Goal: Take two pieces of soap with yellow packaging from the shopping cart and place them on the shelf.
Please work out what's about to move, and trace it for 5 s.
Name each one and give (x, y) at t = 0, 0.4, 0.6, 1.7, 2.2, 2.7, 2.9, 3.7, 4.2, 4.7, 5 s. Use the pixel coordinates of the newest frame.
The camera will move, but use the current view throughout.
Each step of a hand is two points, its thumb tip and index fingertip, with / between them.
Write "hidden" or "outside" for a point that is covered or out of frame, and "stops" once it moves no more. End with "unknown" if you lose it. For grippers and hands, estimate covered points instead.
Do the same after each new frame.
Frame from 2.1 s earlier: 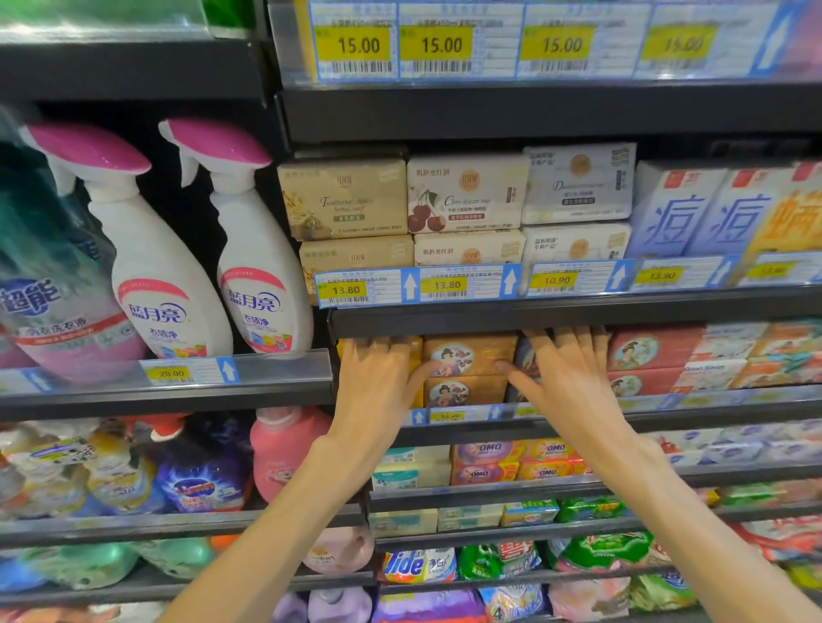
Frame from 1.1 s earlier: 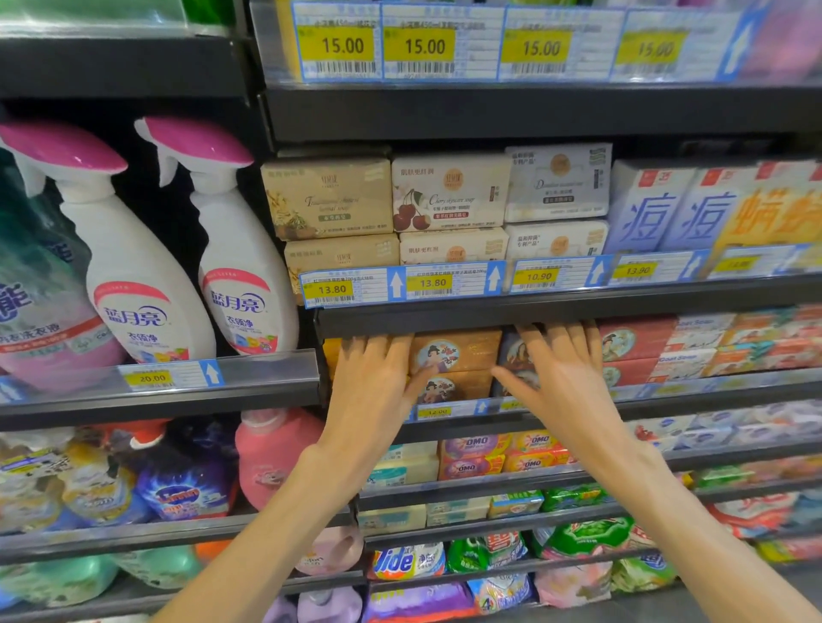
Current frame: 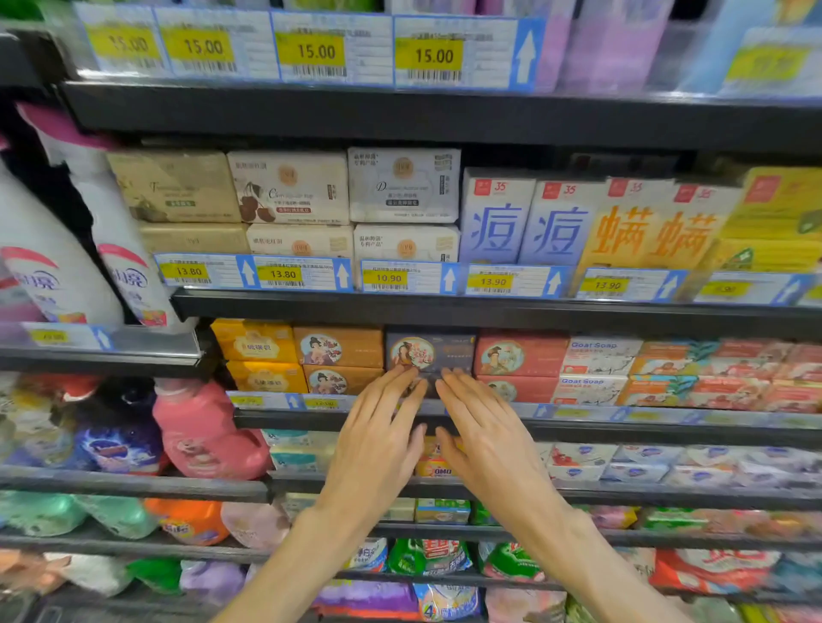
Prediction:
dark blue soap box with portrait: (429, 352) (431, 351) (431, 349) (432, 348) (431, 347) (430, 348) (430, 348) (443, 343) stops
left hand: (420, 422)/(422, 382) (419, 418)/(421, 380) (468, 421)/(485, 384) (375, 354)/(373, 330) (385, 354)/(376, 331) (387, 354)/(377, 329) (388, 354)/(380, 327) (466, 381)/(467, 340) (500, 364)/(477, 331) (499, 363)/(465, 324) (498, 363)/(465, 327)
right hand: (445, 429)/(444, 383) (444, 427)/(443, 380) (493, 414)/(487, 380) (475, 368)/(487, 338) (468, 347)/(490, 351) (466, 342)/(483, 339) (466, 342)/(482, 335) (520, 379)/(537, 347) (558, 368)/(587, 343) (547, 367)/(570, 337) (551, 367)/(579, 325)

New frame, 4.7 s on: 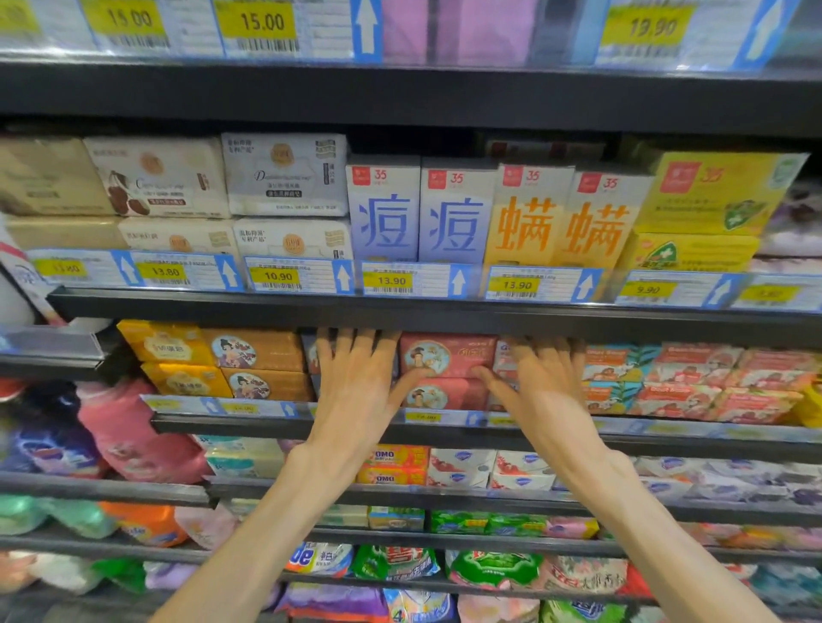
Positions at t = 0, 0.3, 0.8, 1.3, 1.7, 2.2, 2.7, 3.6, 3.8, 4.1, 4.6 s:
white Goat Soap box: (506, 357) (506, 357) (506, 357) (506, 357) (506, 357) (506, 357) (506, 357) (524, 361) (518, 362) (514, 364) (510, 365)
left hand: (422, 368)/(390, 325) (421, 367)/(391, 328) (419, 366)/(393, 322) (420, 367)/(395, 324) (490, 427)/(493, 388) (562, 457)/(565, 416) (574, 436)/(567, 397) (494, 372)/(491, 346) (493, 367)/(477, 355) (493, 370)/(475, 357) (496, 374)/(478, 352)
right hand: (478, 371)/(505, 339) (480, 372)/(510, 327) (484, 368)/(511, 331) (486, 367)/(514, 334) (551, 419)/(571, 378) (604, 440)/(604, 405) (625, 439)/(612, 399) (571, 379)/(586, 347) (565, 377)/(588, 374) (562, 375)/(580, 368) (563, 374)/(580, 371)

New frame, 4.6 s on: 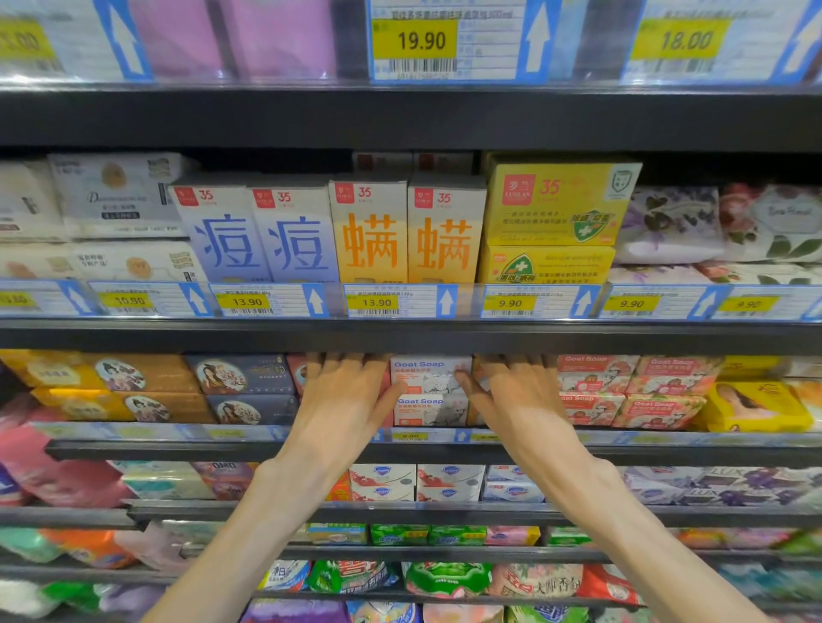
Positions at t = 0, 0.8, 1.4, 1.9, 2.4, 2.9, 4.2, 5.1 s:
white Goat Soap box: (429, 375) (400, 374) stops
left hand: (395, 388)/(378, 367) (483, 392)/(473, 358) (488, 381)/(475, 356) (487, 386)/(474, 357) (562, 409)/(566, 370) (632, 452)/(646, 417) (569, 387)/(560, 368) (578, 375)/(546, 375)
right hand: (465, 386)/(482, 383) (554, 378)/(578, 367) (556, 385)/(579, 381) (550, 375)/(568, 378) (668, 420)/(677, 384) (686, 440)/(681, 403) (650, 396)/(653, 367) (629, 378)/(665, 393)

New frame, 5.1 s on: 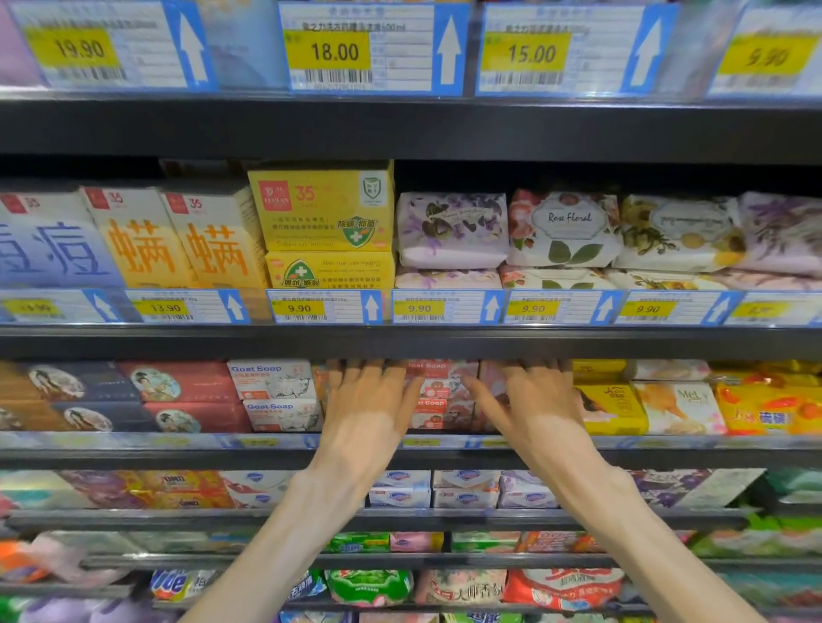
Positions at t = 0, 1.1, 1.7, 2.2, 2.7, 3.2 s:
pink and orange Goat Soap box: (491, 378) (521, 381) stops
left hand: (416, 379)/(395, 380) (495, 375)/(477, 368) (494, 376)/(476, 366) (495, 393)/(469, 379) (511, 474)/(516, 432) (482, 459)/(477, 422)
right hand: (470, 382)/(505, 396) (561, 377)/(580, 377) (554, 383)/(572, 390) (546, 393)/(575, 378) (528, 458)/(517, 424) (514, 453)/(504, 422)

